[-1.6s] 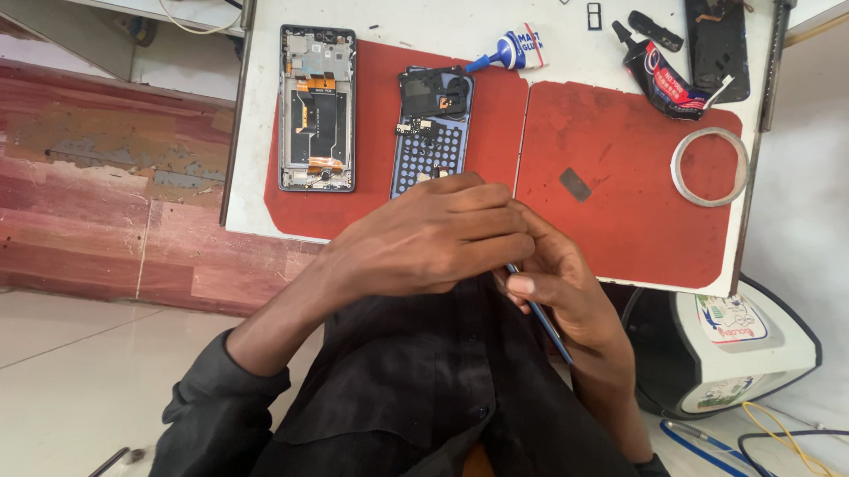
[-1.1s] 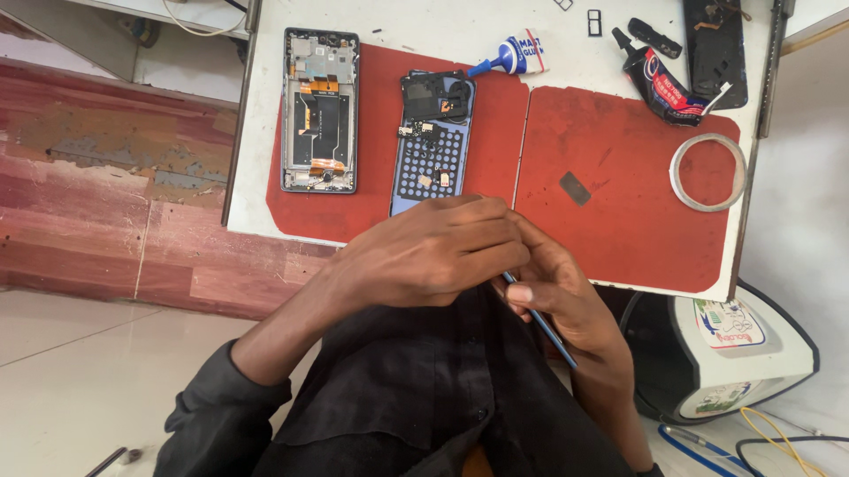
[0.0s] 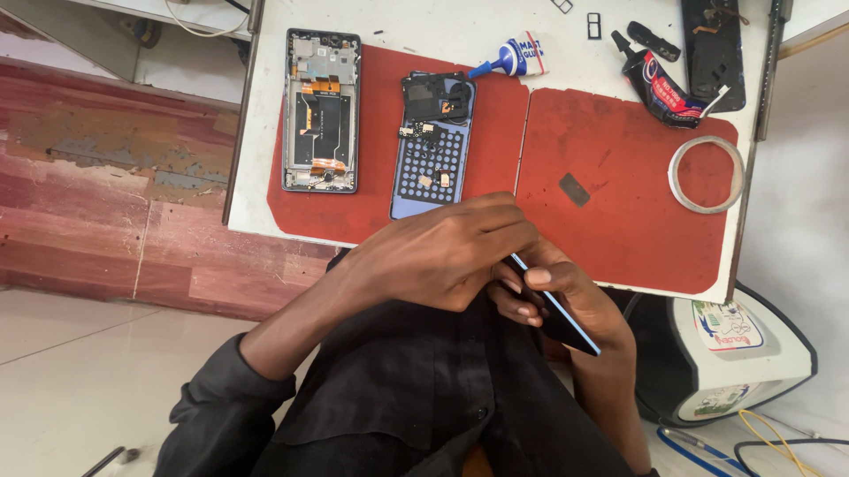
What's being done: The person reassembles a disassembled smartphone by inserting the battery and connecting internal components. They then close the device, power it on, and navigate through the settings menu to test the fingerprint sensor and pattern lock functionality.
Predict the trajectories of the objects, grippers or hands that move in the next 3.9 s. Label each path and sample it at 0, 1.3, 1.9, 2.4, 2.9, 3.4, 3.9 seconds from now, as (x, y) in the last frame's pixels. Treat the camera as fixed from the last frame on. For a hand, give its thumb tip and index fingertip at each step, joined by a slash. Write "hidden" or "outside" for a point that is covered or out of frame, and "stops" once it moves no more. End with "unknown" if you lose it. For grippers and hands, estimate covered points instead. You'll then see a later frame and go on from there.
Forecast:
blue smartphone with open back: (541, 294) (540, 295) (539, 295) (539, 294) (539, 296) (517, 290) (523, 255)
left hand: (480, 264)/(519, 248) (479, 264)/(516, 253) (479, 263)/(518, 252) (481, 262)/(519, 251) (487, 258)/(523, 243) (496, 272)/(507, 274) (482, 217)/(524, 223)
right hand: (531, 269)/(510, 272) (528, 273)/(505, 269) (524, 270)/(497, 263) (524, 269)/(505, 269) (533, 270)/(504, 266) (539, 234)/(521, 217) (544, 214)/(541, 183)

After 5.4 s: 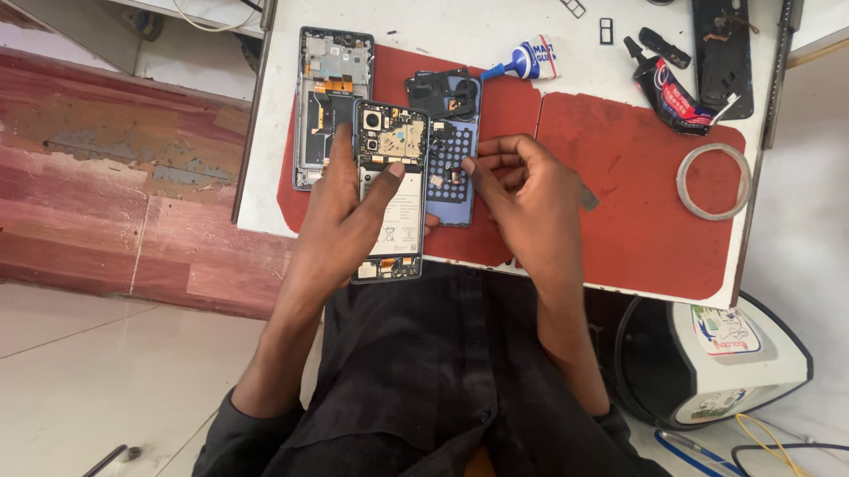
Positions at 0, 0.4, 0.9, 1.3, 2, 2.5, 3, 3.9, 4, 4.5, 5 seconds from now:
blue smartphone with open back: (390, 193) (393, 194) (429, 205) (466, 215) (461, 163) (452, 151) (489, 157) (488, 193) (486, 184) (529, 198) (578, 158)
left hand: (397, 166)/(376, 127) (400, 164)/(376, 126) (433, 172)/(433, 142) (473, 185)/(465, 147) (457, 147)/(457, 102) (451, 140)/(443, 89) (478, 221)/(437, 104) (458, 160)/(471, 148) (454, 154)/(467, 145) (535, 184)/(529, 131) (391, 127)/(328, 59)
right hand: (467, 162)/(480, 153) (476, 166)/(483, 149) (495, 160)/(492, 144) (503, 187)/(513, 138) (499, 231)/(485, 205) (506, 223)/(491, 203) (545, 216)/(518, 195) (528, 244)/(476, 246) (559, 246)/(540, 208) (540, 231)/(545, 203) (596, 178)/(590, 159)

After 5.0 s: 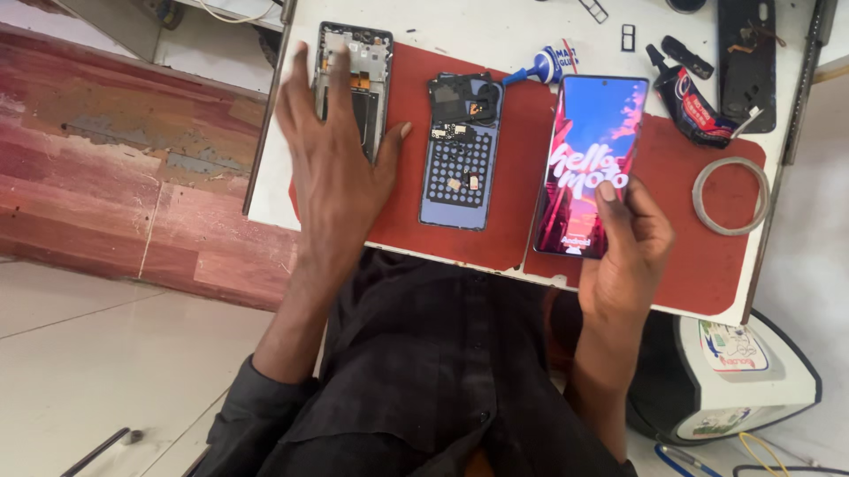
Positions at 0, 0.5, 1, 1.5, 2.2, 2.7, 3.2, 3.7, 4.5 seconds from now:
blue smartphone with open back: (589, 167) (574, 168) (562, 176) (567, 174) (563, 172) (572, 176) (562, 178) (563, 175) (562, 153)
phone screen frame with orange flex cables: (354, 99) (372, 118) (482, 197) (513, 223) (520, 234) (496, 222) (474, 212) (501, 208) (524, 208)
left hand: (403, 129)/(345, 60) (393, 147)/(336, 16) (479, 210)/(468, 103) (484, 211)/(470, 139) (489, 211)/(478, 143) (490, 224)/(472, 121) (418, 148)/(512, 126) (465, 190)/(470, 129) (467, 172)/(488, 133)
right hand: (607, 188)/(602, 169) (589, 186)/(584, 169) (578, 194)/(575, 172) (579, 193)/(573, 173) (578, 194)/(570, 174) (578, 194)/(570, 170) (577, 195)/(572, 172) (579, 193)/(573, 169) (575, 187)/(566, 170)

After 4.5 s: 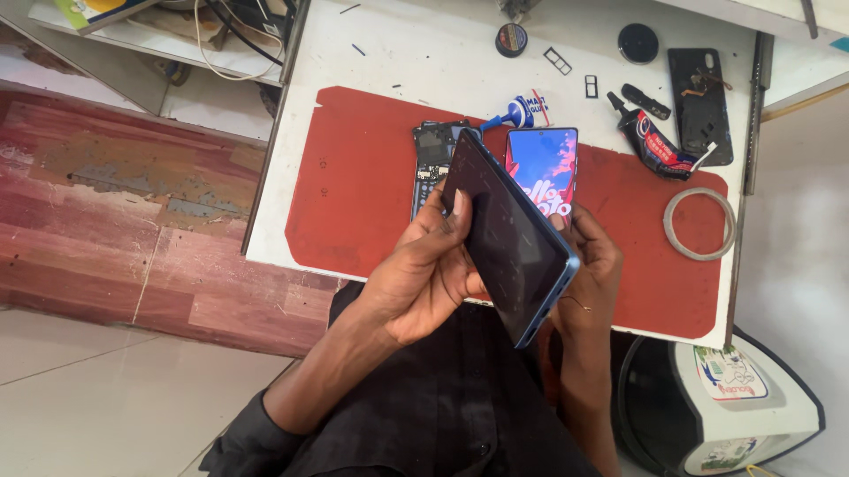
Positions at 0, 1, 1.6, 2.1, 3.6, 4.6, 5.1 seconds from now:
blue smartphone with open back: (543, 186) (541, 182) (538, 204) (538, 205) (537, 164) (538, 202) (551, 227)
phone screen frame with orange flex cables: (508, 236) (511, 236) (479, 222) (402, 233) (467, 290) (428, 248) (405, 226)
left hand: (456, 205)/(474, 169) (464, 200)/(487, 187) (454, 206)/(455, 148) (361, 159)/(462, 145) (426, 196)/(568, 196) (391, 176)/(496, 168) (414, 194)/(422, 125)
right hand: (556, 216)/(548, 200) (556, 221)/(546, 199) (554, 219)/(548, 199) (556, 220)/(549, 200) (566, 226)/(538, 219) (526, 237)/(543, 202) (570, 238)/(561, 237)

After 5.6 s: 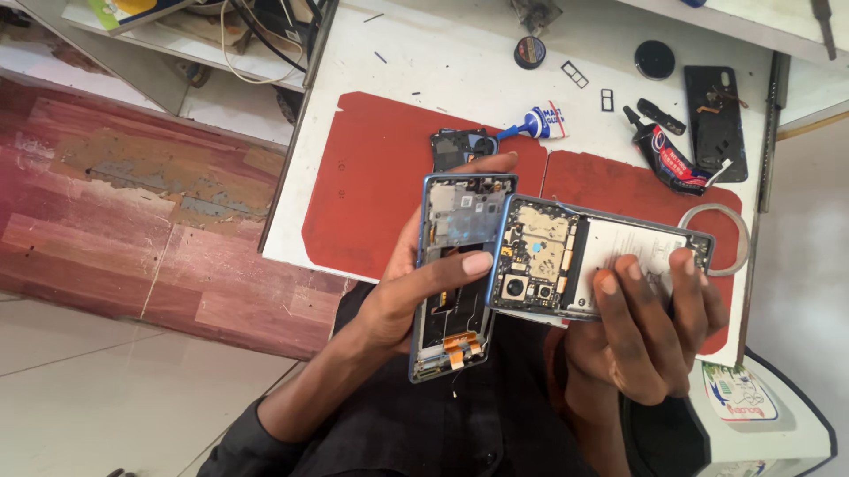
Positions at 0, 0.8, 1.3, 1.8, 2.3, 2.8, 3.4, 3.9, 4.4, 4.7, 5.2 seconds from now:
blue smartphone with open back: (597, 262) (638, 285) (630, 285) (597, 285) (604, 239) (643, 209) (664, 221) (642, 208) (626, 211) stops
phone screen frame with orange flex cables: (459, 276) (461, 287) (460, 288) (439, 286) (416, 249) (365, 181) (378, 181) (385, 170) (379, 152) (377, 149) (356, 183)
left hand: (485, 263)/(501, 162) (492, 275)/(518, 178) (488, 277)/(512, 181) (457, 272)/(482, 182) (406, 186)/(465, 157) (367, 115)/(373, 108) (415, 185)/(367, 96) (408, 192)/(378, 127) (405, 168)/(371, 104) (403, 170)/(374, 111) (420, 178)/(404, 141)
right hand: (603, 283)/(597, 282) (624, 314)/(621, 306) (615, 315)/(611, 303) (566, 308)/(566, 309) (634, 270)/(625, 247) (635, 225)/(653, 224) (640, 236)/(655, 239) (630, 242)/(637, 216) stops

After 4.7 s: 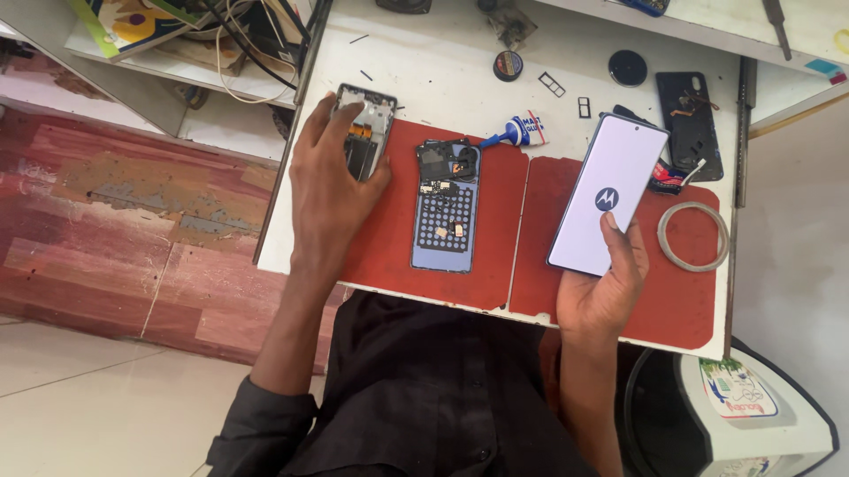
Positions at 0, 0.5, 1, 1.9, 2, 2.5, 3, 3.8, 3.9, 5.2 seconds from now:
blue smartphone with open back: (608, 196) (605, 197) (596, 207) (524, 204) (521, 204) (523, 205) (523, 206) (522, 205) (524, 205) (472, 220)
phone screen frame with orange flex cables: (358, 143) (336, 174) stops
left hand: (385, 164)/(354, 107) (401, 169)/(382, 133) (491, 186)/(501, 149) (486, 208)/(484, 153) (487, 210)/(485, 154) (487, 211)/(482, 170) (484, 212)/(481, 171) (480, 208)/(483, 171) (479, 208)/(484, 172) (405, 179)/(465, 165)
right hand: (611, 220)/(611, 196) (610, 220)/(610, 197) (603, 236)/(603, 206) (560, 224)/(537, 202) (555, 224)/(536, 202) (551, 227)/(533, 200) (547, 227)/(536, 205) (548, 225)/(532, 204) (547, 227)/(533, 202) (480, 293)/(485, 204)

